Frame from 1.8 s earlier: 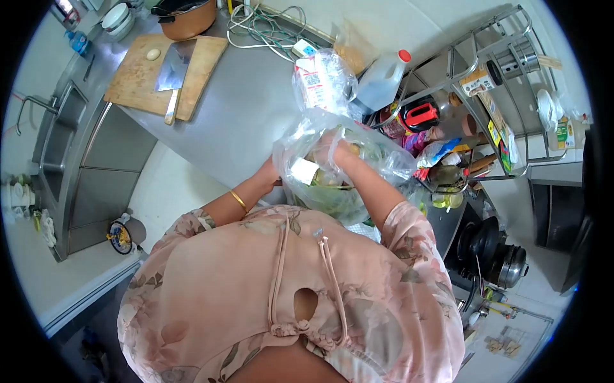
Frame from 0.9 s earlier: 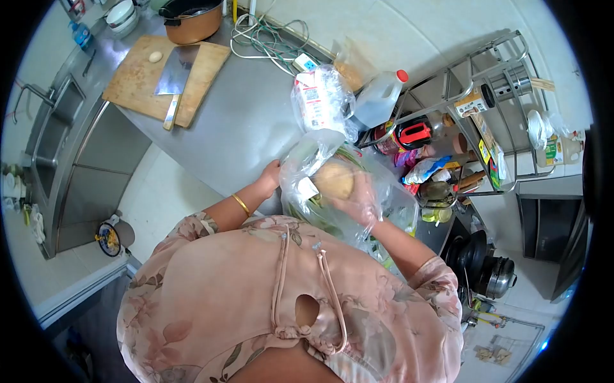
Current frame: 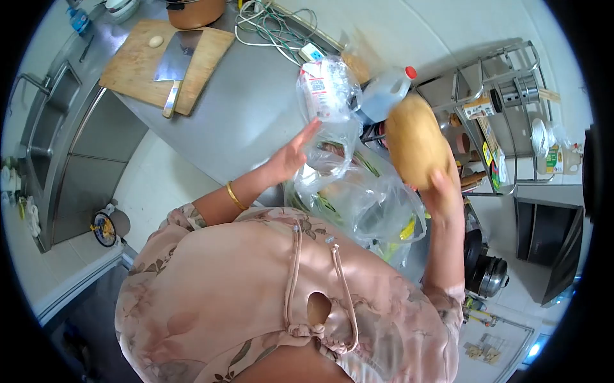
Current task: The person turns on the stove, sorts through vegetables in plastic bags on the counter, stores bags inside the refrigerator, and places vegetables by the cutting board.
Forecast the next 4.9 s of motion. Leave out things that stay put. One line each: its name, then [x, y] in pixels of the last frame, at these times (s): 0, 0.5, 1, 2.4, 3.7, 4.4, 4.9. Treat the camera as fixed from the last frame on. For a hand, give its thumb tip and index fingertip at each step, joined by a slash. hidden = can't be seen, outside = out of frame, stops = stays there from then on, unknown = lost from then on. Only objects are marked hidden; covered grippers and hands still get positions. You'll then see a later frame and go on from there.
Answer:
large potato: [416, 142] [278, 93] [293, 91] stops
large translucent shopping bag of vegetables: [341, 191] [341, 191] [364, 182] [372, 198] [354, 190] [344, 182] [369, 197]
clear bag of long green peppers: [401, 237] [401, 237] [401, 237] [475, 229] [344, 188] stops
left hand: [309, 161]/[314, 120] [302, 205]/[300, 147] [321, 180]/[320, 121] [337, 150]/[342, 133] [345, 159]/[344, 113] [340, 141]/[335, 104] [338, 158]/[336, 117]
right hand: [426, 170]/[420, 129] [281, 106]/[291, 79] [446, 153]/[451, 138] [442, 261]/[446, 238] [403, 239]/[409, 225] [365, 235]/[382, 219] [362, 235]/[378, 212]

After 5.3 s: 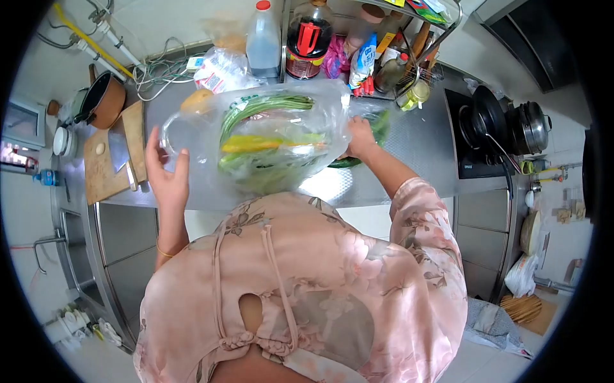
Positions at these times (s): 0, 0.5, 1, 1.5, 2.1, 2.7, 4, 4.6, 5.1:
large translucent shopping bag of vegetables: [269, 139] [269, 139] [269, 139] [269, 139] [269, 139] [269, 139] [254, 147] [204, 291] outside
clear bag of long green peppers: [264, 145] [264, 145] [264, 145] [264, 145] [264, 145] [264, 145] [238, 162] hidden hidden
clear bag of cucumbers: [365, 137] [368, 153] [365, 148] [377, 162] [515, 68] [265, 136] [251, 133] hidden hidden
left hand: [176, 152]/[155, 128] [336, 173]/[331, 178] [344, 156]/[335, 165] [367, 155]/[363, 143] [494, 152]/[472, 41] [269, 153]/[258, 137] [186, 127]/[178, 127] [162, 306]/[174, 252] outside
right hand: [342, 158]/[344, 128] [357, 170]/[358, 148] [373, 169]/[364, 127] [377, 169]/[373, 152] [443, 147]/[465, 66] [295, 153]/[286, 118] [319, 90]/[314, 95] [161, 284]/[152, 264] outside

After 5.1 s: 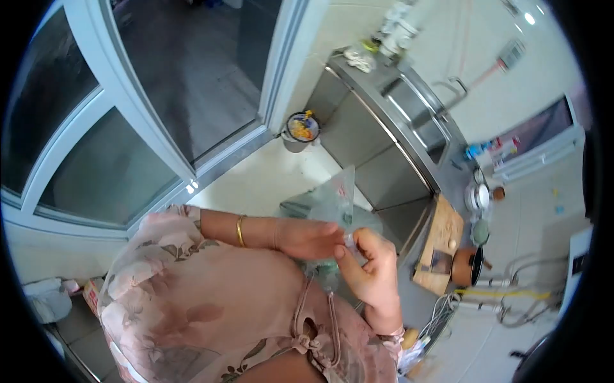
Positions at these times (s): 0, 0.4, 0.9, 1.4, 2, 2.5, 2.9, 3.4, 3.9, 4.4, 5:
large translucent shopping bag of vegetables: [326, 211] [224, 79] [196, 22] [165, 3] outside outside outside outside outside outside outside
left hand: [336, 226]/[358, 254] [247, 48]/[274, 52] [179, 3]/[190, 3] outside outside outside outside outside outside outside outside
right hand: [336, 253]/[348, 251] [250, 74]/[254, 59] outside outside outside outside outside outside outside [249, 1]/[252, 10] [274, 3]/[270, 13]

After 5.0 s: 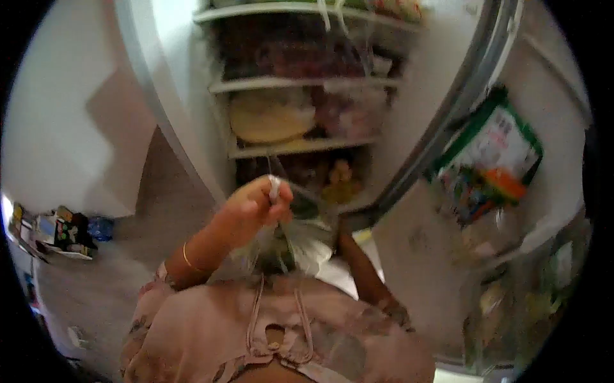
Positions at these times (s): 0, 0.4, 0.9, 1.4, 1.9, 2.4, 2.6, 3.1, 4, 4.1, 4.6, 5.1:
large translucent shopping bag of vegetables: [288, 239] [283, 228] [278, 215] [284, 205] stops
blue-dotted plastic bag of orange and green produce: outside outside outside outside outside outside outside [352, 13] [260, 44] [260, 43] [266, 41] [267, 33]
left hand: [250, 205]/[290, 195] [275, 169]/[288, 174] [278, 165]/[277, 175] [292, 53]/[279, 30] outside outside outside outside [263, 72]/[259, 43] [261, 69]/[258, 40] [265, 85]/[259, 46] [262, 37]/outside
right hand: [340, 217]/[327, 227] [347, 133]/[358, 117] outside outside outside outside outside outside [295, 63]/[293, 55] [293, 61]/[288, 50] [300, 70]/[299, 38] outside

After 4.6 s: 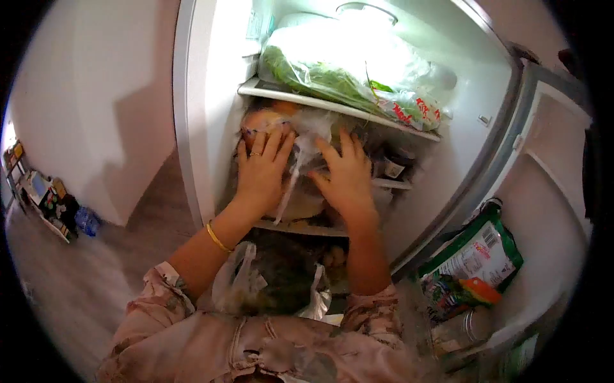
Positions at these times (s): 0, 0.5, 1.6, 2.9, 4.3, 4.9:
red-printed plastic bag of leafy greens: [345, 84] [343, 78] [380, 126] [106, 281] [145, 253] [153, 246]
clear bag of pale cabbage: hidden hidden hidden [374, 97] [273, 63] [258, 61]
left hand: [286, 173]/[290, 136] [295, 133]/[295, 92] [343, 153]/[395, 20] [95, 281]/[87, 272] [132, 245]/[132, 239] [143, 242]/[142, 236]
right hand: [320, 168]/[326, 138] [402, 63]/[411, 66] [523, 196]/[526, 189] [359, 101]/[366, 87] [282, 46]/[287, 47] [269, 55]/[268, 49]

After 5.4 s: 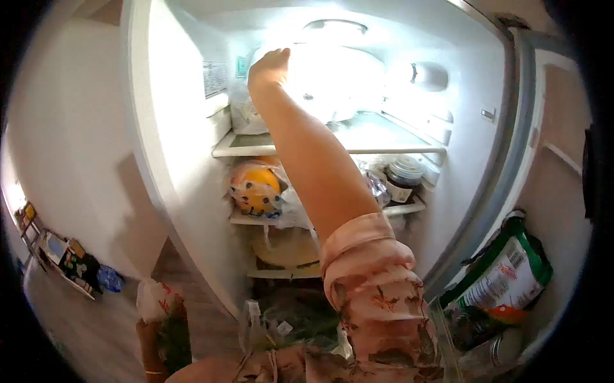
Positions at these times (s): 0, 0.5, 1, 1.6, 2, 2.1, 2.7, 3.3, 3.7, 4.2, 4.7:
red-printed plastic bag of leafy greens: [165, 324] [171, 328] [175, 326] [175, 328] [171, 330] [167, 330] [174, 334] [176, 332] [175, 333] [177, 333] [190, 327]
clear bag of pale cabbage: [249, 115] [253, 116] [251, 146] [251, 146] [251, 146] [251, 146] [251, 146] [251, 146] [235, 156] [290, 162] [394, 236]
thin white plastic bag with dark contents: [307, 101] [284, 105] [263, 110] [288, 114] [302, 110] [286, 105] [284, 109] [299, 108] [278, 112] stops
left hand: [155, 321]/[151, 314] [160, 328]/[159, 325] [168, 326]/[165, 322] [172, 330]/[169, 325] [168, 332]/[165, 326] [168, 331]/[165, 325] [171, 334]/[169, 329] [172, 334]/[169, 329] [170, 337]/[167, 330] [174, 336]/[170, 331] [180, 332]/[177, 327]
right hand: [262, 85]/[266, 72] [239, 108]/[244, 91] [272, 134]/[279, 90] [296, 69]/[306, 70] [319, 87]/[314, 93] [306, 95]/[299, 98] [298, 101]/[288, 102] [303, 87]/[298, 75] [366, 96]/[368, 82] [367, 151]/[350, 157] [391, 211]/[379, 210]

